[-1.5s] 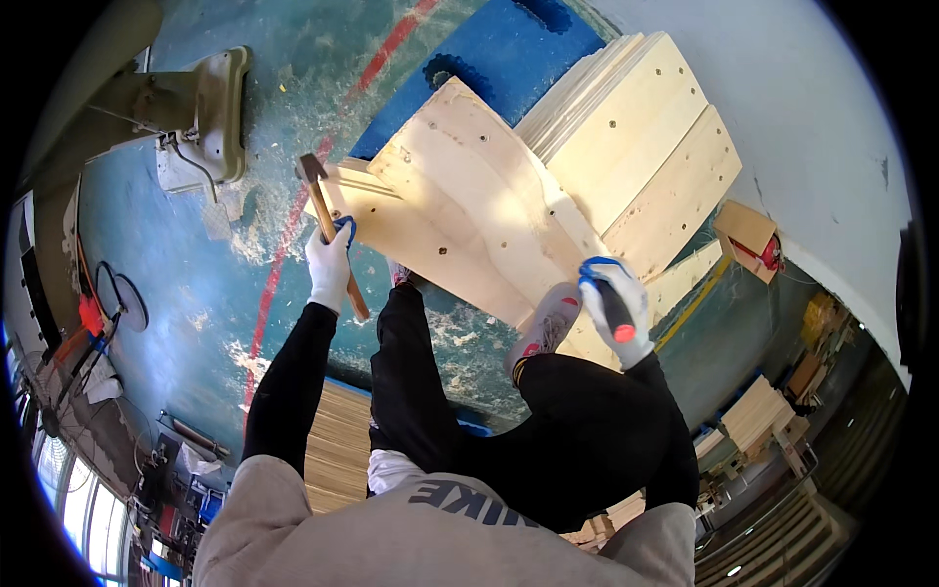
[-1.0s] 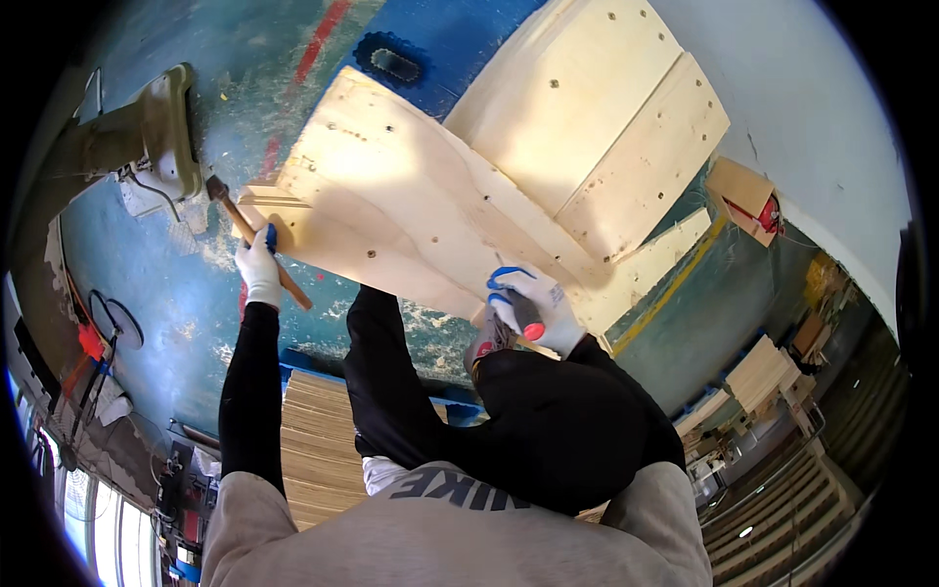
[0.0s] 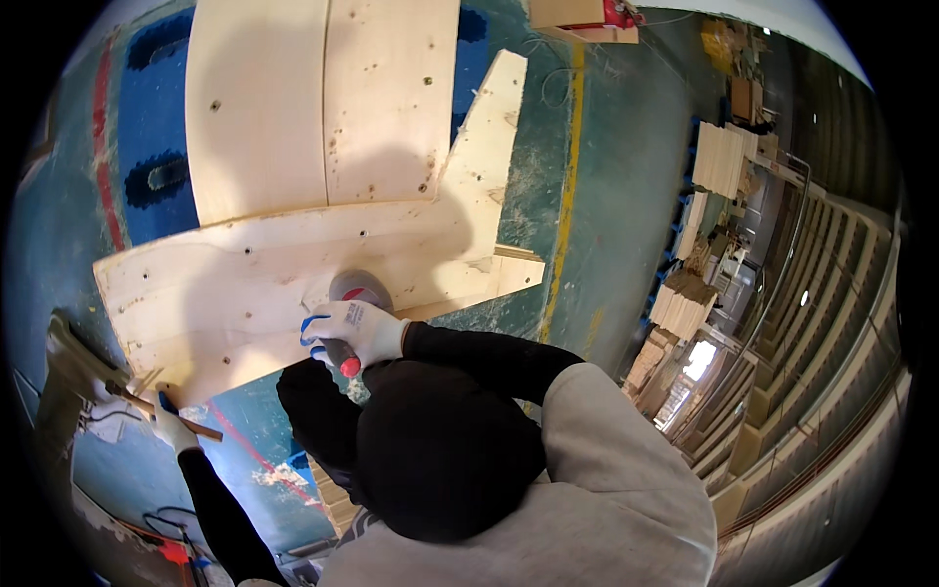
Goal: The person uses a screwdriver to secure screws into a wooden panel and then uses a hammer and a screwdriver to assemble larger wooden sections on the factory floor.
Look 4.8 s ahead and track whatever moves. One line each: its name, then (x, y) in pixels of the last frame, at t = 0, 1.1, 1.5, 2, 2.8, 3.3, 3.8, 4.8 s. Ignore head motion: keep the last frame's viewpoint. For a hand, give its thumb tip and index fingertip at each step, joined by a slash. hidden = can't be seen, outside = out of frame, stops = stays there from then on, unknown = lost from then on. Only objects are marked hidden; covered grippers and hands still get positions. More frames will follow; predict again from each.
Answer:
claw hammer with wooden handle: (155, 409) (162, 395) (163, 393) (148, 393) (107, 377) (140, 564) hidden outside
black screwdriver with red cap: (336, 348) (189, 328) (192, 350) (241, 352) (400, 363) (362, 380) (801, 377) (801, 424)
L-shaped plywood panel: (315, 264) (315, 264) (315, 264) (315, 264) (284, 250) (287, 292) (740, 97) (768, 174)
left hand: (156, 390)/(159, 391) (170, 385)/(175, 394) (169, 387)/(172, 392) (153, 380)/(153, 381) (122, 367)/(123, 366) (145, 544)/(137, 534) outside outside
right hand: (328, 357)/(312, 343) (187, 342)/(164, 333) (190, 360)/(169, 356) (230, 357)/(213, 352) (398, 374)/(394, 349) (362, 382)/(364, 376) (789, 372)/(803, 370) (791, 415)/(793, 420)

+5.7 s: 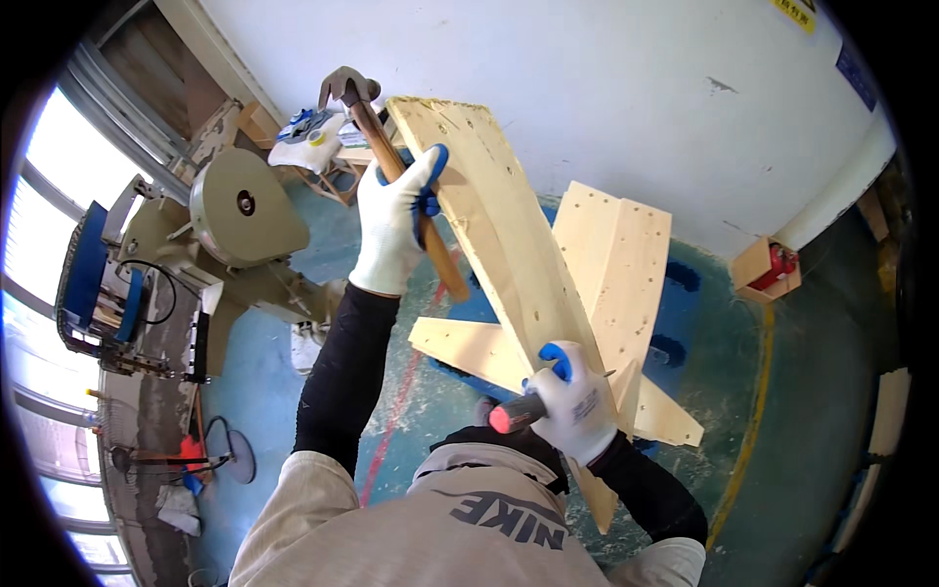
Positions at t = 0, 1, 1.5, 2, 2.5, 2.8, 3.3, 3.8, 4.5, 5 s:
claw hammer with wooden handle: (392, 166) (343, 215) (344, 263) (440, 349) (449, 341) (466, 317) (468, 316) (471, 345) (474, 377) (480, 383)
black screwdriver with red cap: (528, 409) (586, 490) (647, 461) (706, 417) (599, 387) (579, 380) (555, 377) (639, 296) (506, 272) (504, 276)
L-shaped plywood panel: (516, 257) (465, 311) (508, 343) (559, 350) (549, 341) (549, 334) (560, 329) (541, 323) stops
left hand: (437, 151)/(427, 158) (366, 208)/(362, 200) (356, 258)/(359, 265) (453, 342)/(450, 346) (462, 342)/(453, 344) (476, 330)/(466, 329) (476, 327)/(468, 328) (479, 343)/(474, 341) (483, 374)/(485, 378) (488, 377)/(487, 381)
right hand: (539, 401)/(537, 383) (588, 478)/(578, 482) (639, 450)/(634, 453) (693, 409)/(701, 414) (588, 392)/(600, 390) (572, 383)/(583, 383) (545, 378)/(557, 374) (621, 295)/(624, 295) (498, 281)/(496, 278) (494, 286)/(492, 283)

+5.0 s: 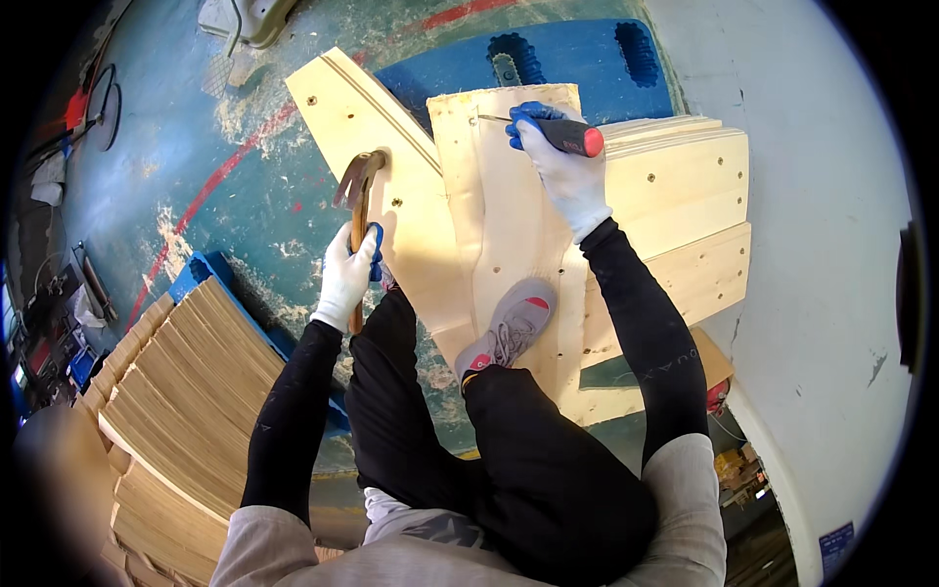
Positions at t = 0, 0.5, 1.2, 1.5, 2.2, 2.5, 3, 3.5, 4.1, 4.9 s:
claw hammer with wooden handle: (358, 229) (353, 230) (354, 222) (355, 222) (356, 223) (350, 220) (347, 149) (194, 163) (250, 103) (55, 182)
black screwdriver with red cap: (555, 131) (499, 74) (529, 117) (582, 132) (546, 112) (525, 106) (467, 100) (444, 110) (451, 115) (442, 101)
left hand: (375, 231)/(372, 228) (370, 227)/(370, 230) (370, 227)/(368, 228) (373, 227)/(371, 227) (370, 228)/(368, 226) (361, 223)/(354, 218) (336, 187)/(330, 140) (275, 214)/(258, 139) (268, 185)/(254, 134) (113, 208)/(159, 151)
right hand: (519, 127)/(521, 113) (472, 85)/(486, 89) (495, 122)/(496, 117) (554, 118)/(550, 109) (514, 103)/(510, 98) (488, 108)/(493, 104) (450, 111)/(458, 98) (437, 120)/(447, 107) stops

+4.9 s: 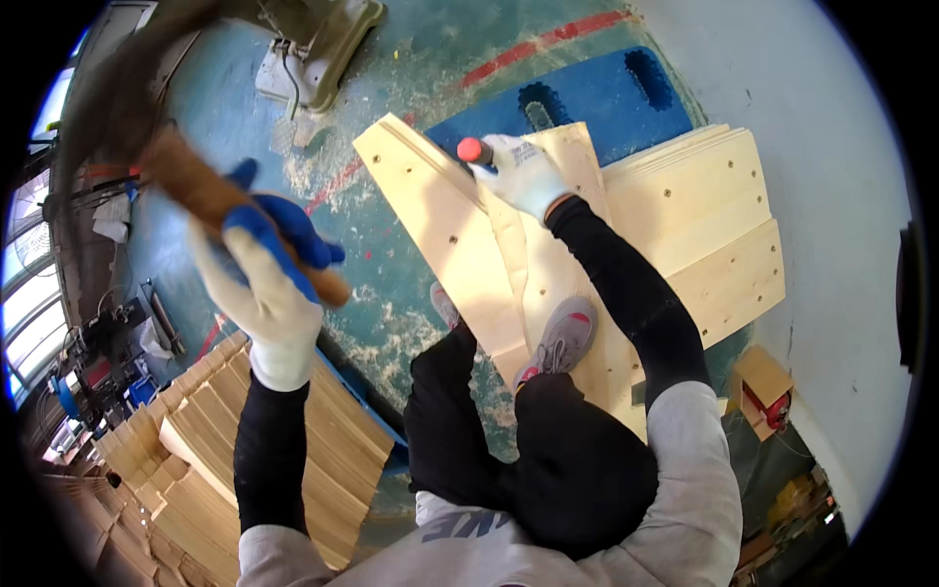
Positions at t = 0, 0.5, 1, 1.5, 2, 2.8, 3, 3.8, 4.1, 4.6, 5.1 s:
claw hammer with wooden handle: (202, 194) (264, 220) (405, 181) (258, 237) (327, 262) (365, 230) (366, 227) (377, 224) (388, 237) stops
black screwdriver with red cap: (477, 154) (470, 150) (489, 153) (570, 111) (543, 144) (535, 137) (537, 135) (536, 141) (571, 135) (547, 140) (538, 138)
left hand: (253, 216)/(279, 189) (334, 228)/(330, 208) (393, 233)/(380, 227) (272, 259)/(290, 242) (333, 284)/(347, 269) (373, 261)/(380, 244) (376, 258)/(382, 241) (384, 253)/(389, 237) (395, 255)/(396, 241) stops
right hand: (477, 165)/(487, 156) (469, 159)/(480, 150) (477, 169)/(484, 157) (546, 115)/(547, 113) (520, 155)/(529, 149) (513, 147)/(531, 150) (513, 146)/(532, 149) (514, 149)/(527, 145) (545, 134)/(551, 134) (521, 148)/(534, 138) (517, 140)/(531, 139)

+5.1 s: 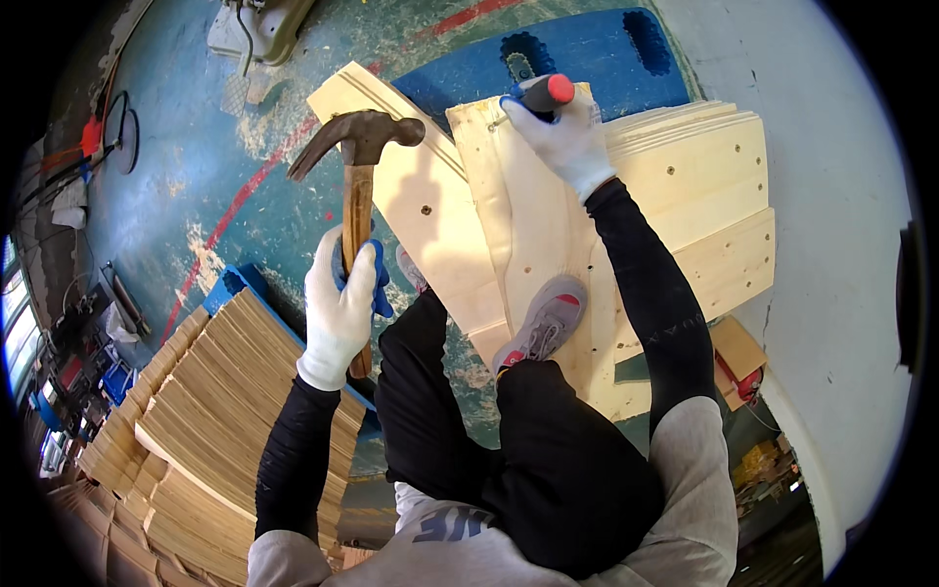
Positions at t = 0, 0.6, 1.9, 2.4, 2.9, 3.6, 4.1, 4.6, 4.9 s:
claw hammer with wooden handle: (358, 223) (345, 244) (392, 200) (400, 191) (399, 192) (403, 192) (401, 190) (399, 190) (382, 193)
black screwdriver with red cap: (537, 98) (541, 67) (541, 91) (545, 87) (553, 143) (536, 135) (549, 151) (564, 168) (555, 107)
left hand: (364, 247)/(364, 228) (360, 259)/(361, 240) (414, 190)/(370, 192) (418, 184)/(375, 184) (420, 186)/(374, 187) (423, 188)/(373, 190) (422, 186)/(371, 188) (418, 186)/(366, 182) (400, 204)/(376, 200)
right hand: (512, 100)/(527, 98) (525, 60)/(528, 70) (552, 93)/(555, 78) (553, 89)/(557, 79) (572, 157)/(557, 136) (549, 138)/(541, 131) (557, 158)/(557, 151) (575, 191)/(585, 165) (542, 114)/(561, 82)

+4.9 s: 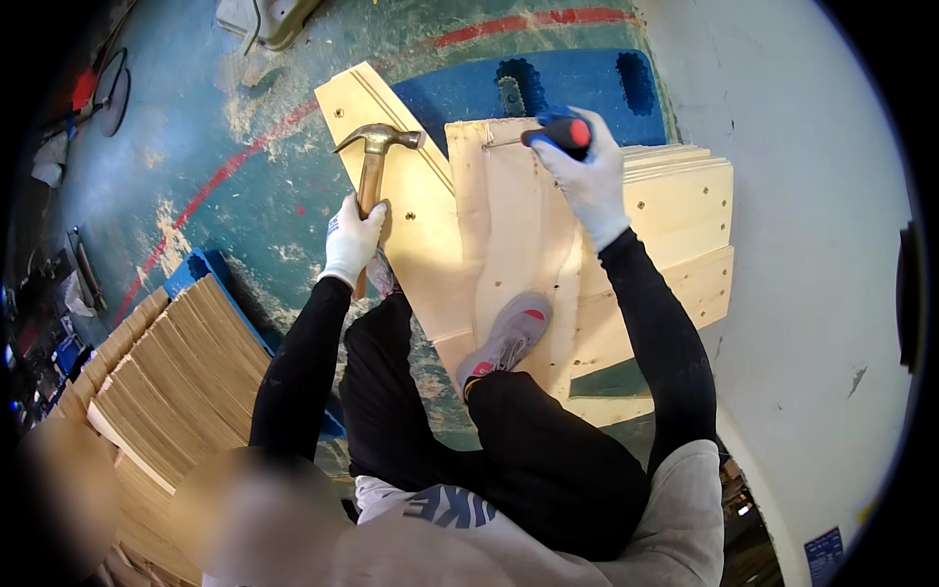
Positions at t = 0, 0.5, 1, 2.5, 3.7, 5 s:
claw hammer with wooden handle: (368, 194) (350, 178) (385, 173) (374, 138) (269, 202) (401, 116)
black screwdriver with red cap: (549, 136) (499, 122) (477, 121) (480, 118) (534, 135) (508, 125)
left hand: (386, 206)/(361, 199) (364, 211)/(358, 190) (387, 219)/(367, 185) (377, 185)/(360, 179) (277, 228)/(296, 218) (391, 148)/(380, 127)
right hand: (537, 141)/(558, 115) (484, 144)/(497, 122) (464, 138)/(477, 117) (473, 138)/(486, 122) (512, 143)/(530, 134) (489, 140)/(508, 127)

